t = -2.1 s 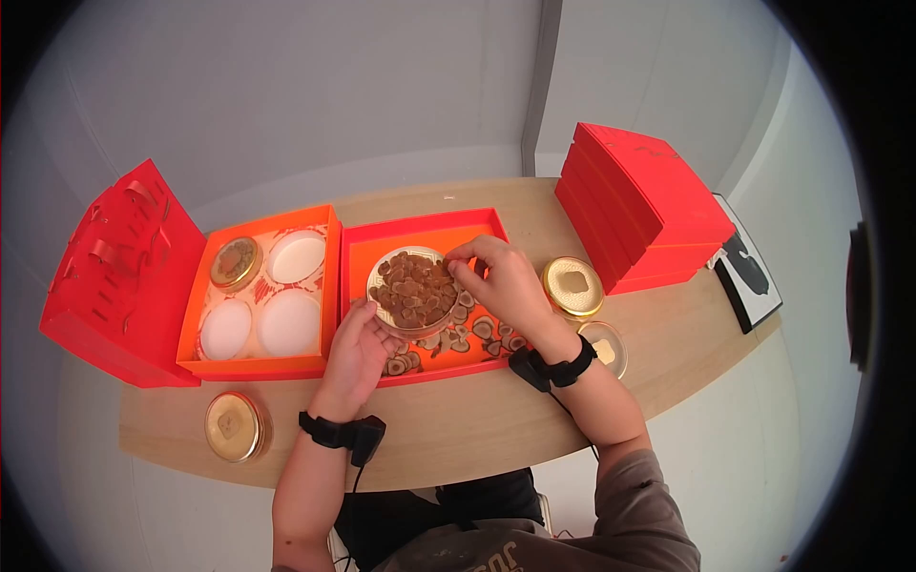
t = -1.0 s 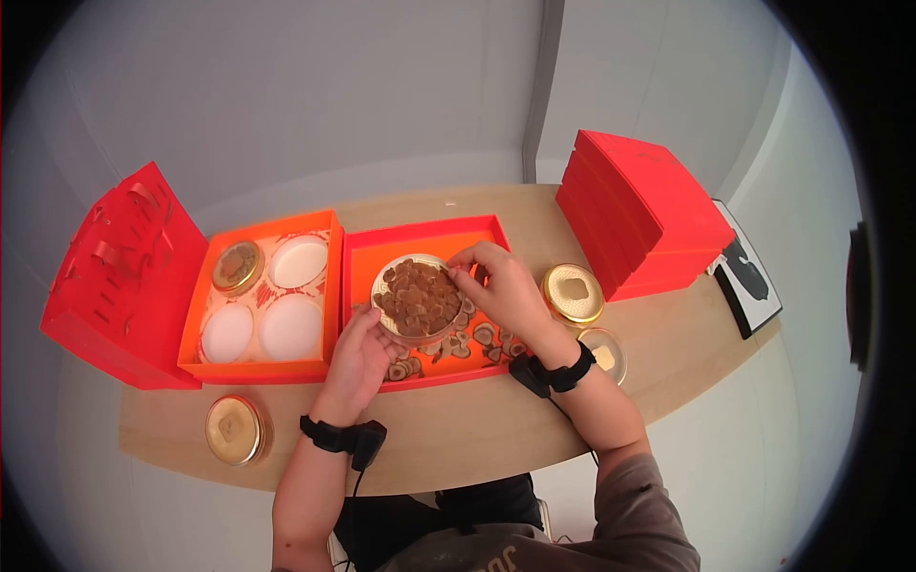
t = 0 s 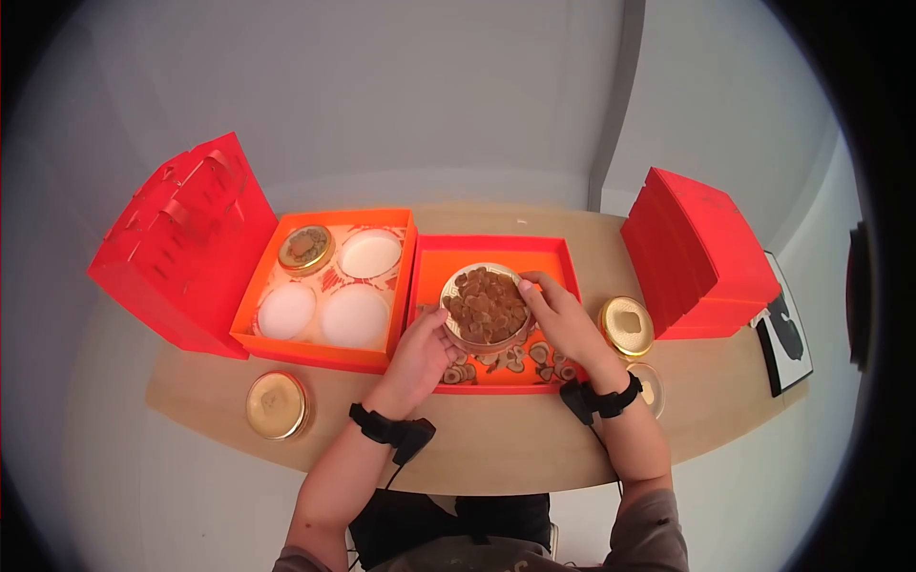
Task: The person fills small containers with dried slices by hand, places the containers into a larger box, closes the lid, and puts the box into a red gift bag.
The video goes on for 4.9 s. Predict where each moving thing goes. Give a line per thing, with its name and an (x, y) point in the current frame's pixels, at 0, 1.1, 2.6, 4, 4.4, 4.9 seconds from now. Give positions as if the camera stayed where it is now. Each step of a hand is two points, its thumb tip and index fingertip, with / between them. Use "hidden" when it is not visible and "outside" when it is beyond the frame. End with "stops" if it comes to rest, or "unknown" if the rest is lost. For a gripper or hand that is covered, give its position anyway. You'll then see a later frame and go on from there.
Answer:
round clear container of dried slices: (487, 306) (553, 264) (542, 273) (531, 287) (538, 276) (555, 259)
left hand: (440, 309)/(451, 309) (485, 338)/(481, 330) (451, 328)/(454, 325) (505, 267)/(514, 261) (471, 255)/(473, 248) (491, 358)/(508, 320)
right hand: (524, 283)/(523, 280) (598, 235)/(571, 241) (582, 241)/(558, 249) (568, 251)/(546, 259) (578, 246)/(555, 255) (598, 235)/(575, 241)

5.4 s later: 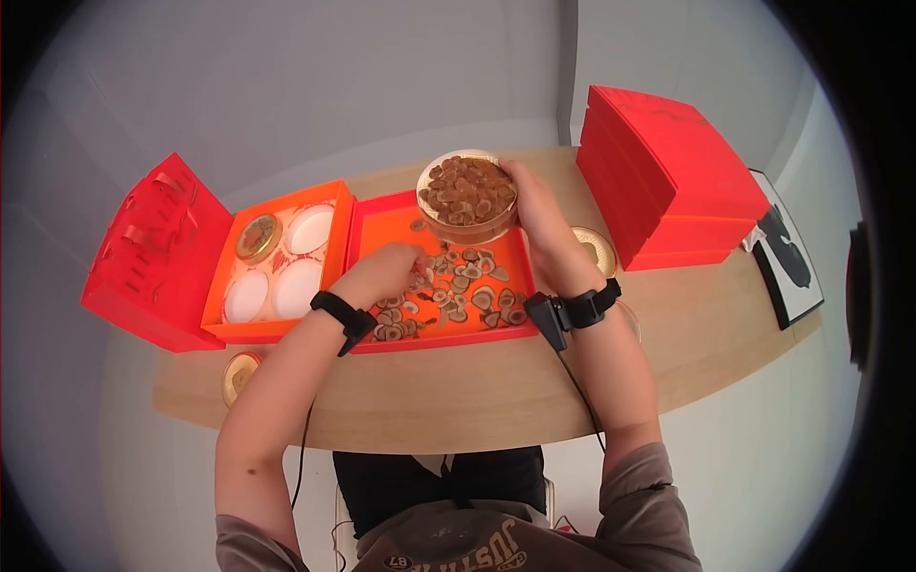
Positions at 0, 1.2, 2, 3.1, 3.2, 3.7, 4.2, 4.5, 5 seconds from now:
round clear container of dried slices: (468, 196) (465, 200) (464, 202) (462, 206) (459, 210) (441, 261) (500, 272) (511, 243) (473, 181)
left hand: (416, 281)/(418, 273) (417, 299)/(421, 292) (426, 316)/(427, 311) (405, 274)/(397, 268) (400, 240)/(390, 236) (406, 235)/(406, 225) (382, 300)/(376, 288) (436, 319)/(443, 300) (473, 313)/(492, 293)
right hand: (508, 159)/(489, 173) (503, 161)/(485, 175) (502, 164)/(483, 176) (498, 169)/(482, 182) (494, 174)/(479, 187) (477, 217)/(459, 234) (545, 243)/(523, 252) (554, 215)/(529, 218) (518, 150)/(496, 160)

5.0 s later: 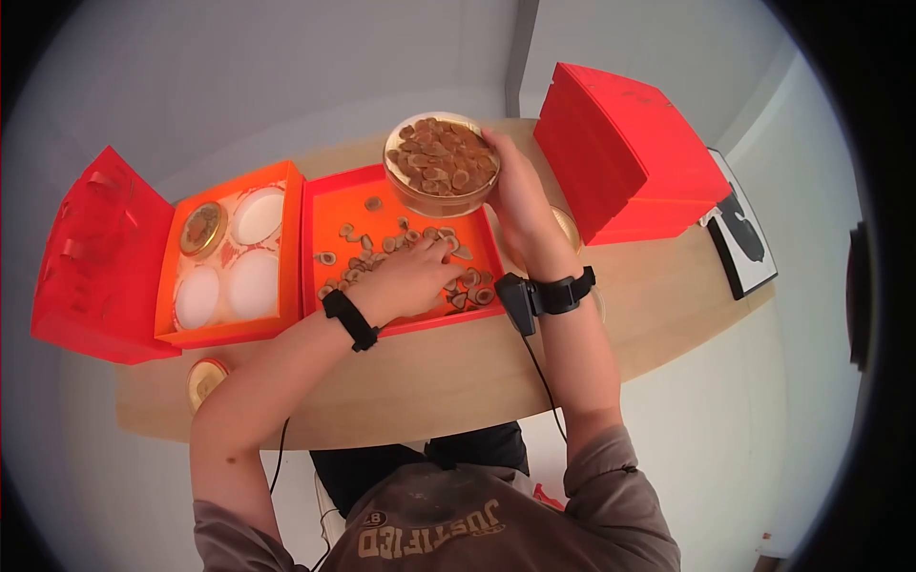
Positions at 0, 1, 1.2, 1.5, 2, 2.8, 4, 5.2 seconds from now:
left hand: (438, 295)/(456, 274) (434, 268)/(423, 260) (421, 181)/(411, 179) (417, 220)/(408, 217) (409, 279)/(403, 270) (405, 276)/(411, 276) (397, 277)/(404, 264) (433, 291)/(440, 284)

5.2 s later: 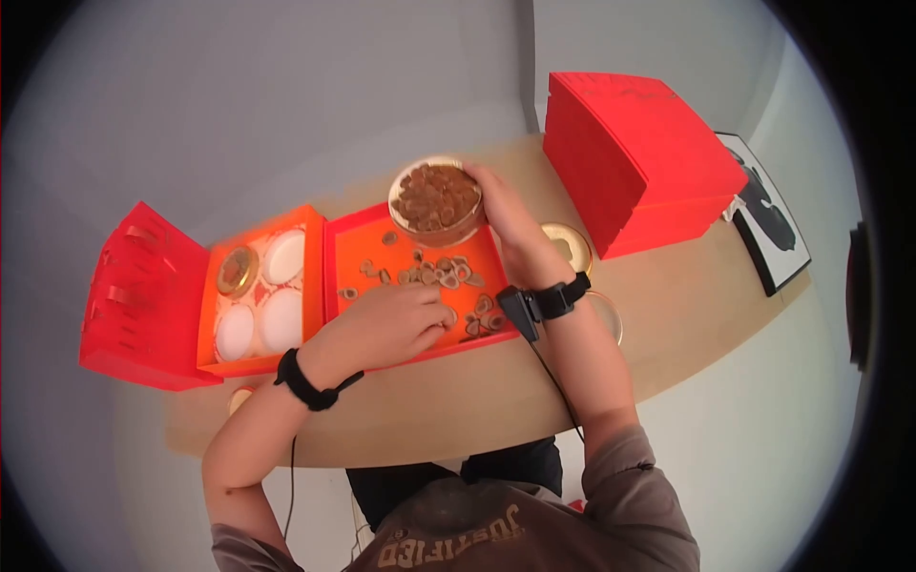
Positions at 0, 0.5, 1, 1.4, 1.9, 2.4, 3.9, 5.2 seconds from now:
round clear container of dried slices: (437, 200) (440, 198) (442, 195) (442, 195) (441, 195) (441, 197) (437, 199) (364, 267)
left hand: (435, 324)/(441, 317) (462, 327)/(501, 322) (435, 322)/(442, 319) (448, 318)/(456, 312) (463, 295)/(457, 288) (464, 316)/(463, 302) (452, 322)/(447, 316) (315, 288)/(346, 276)
right hand: (472, 164)/(456, 175) (476, 159)/(460, 172) (478, 157)/(461, 170) (476, 157)/(463, 173) (475, 159)/(459, 170) (473, 161)/(458, 171) (471, 161)/(457, 173) (414, 246)/(420, 245)

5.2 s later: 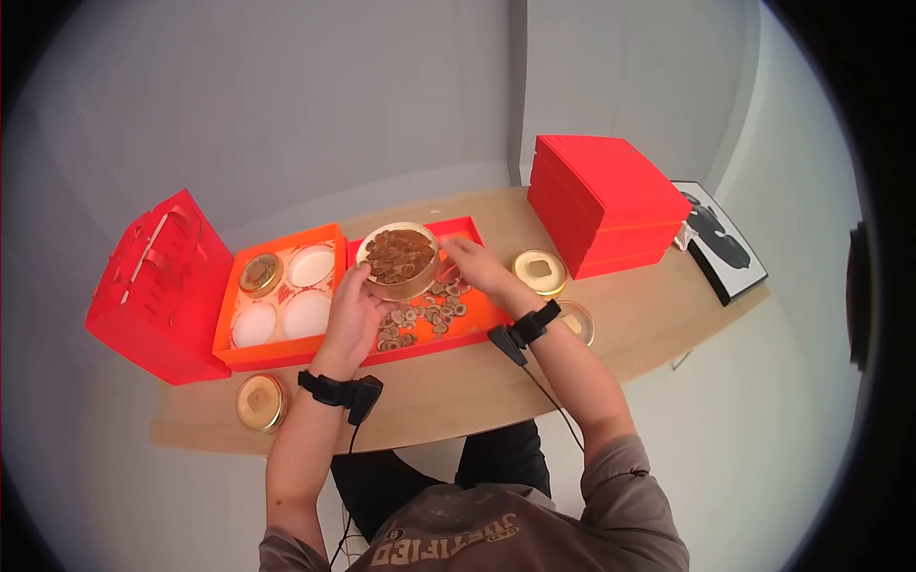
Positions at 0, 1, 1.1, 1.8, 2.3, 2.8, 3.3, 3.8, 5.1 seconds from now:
round clear container of dried slices: (399, 260) (372, 271) (372, 271) (368, 270) (361, 267) (366, 269) (381, 277) (384, 279) (368, 270)
left hand: (367, 265)/(388, 262) (344, 280)/(351, 267) (346, 281)/(353, 269) (340, 279)/(350, 268) (330, 281)/(338, 267) (338, 282)/(341, 265) (351, 287)/(355, 273) (358, 288)/(361, 277) (334, 281)/(342, 264)
right hand: (438, 249)/(437, 254) (466, 277)/(457, 274) (465, 275)/(456, 272) (460, 275)/(451, 268) (430, 274)/(435, 273) (438, 274)/(439, 272) (430, 271)/(431, 267) (413, 251)/(408, 251) (421, 320)/(426, 333)

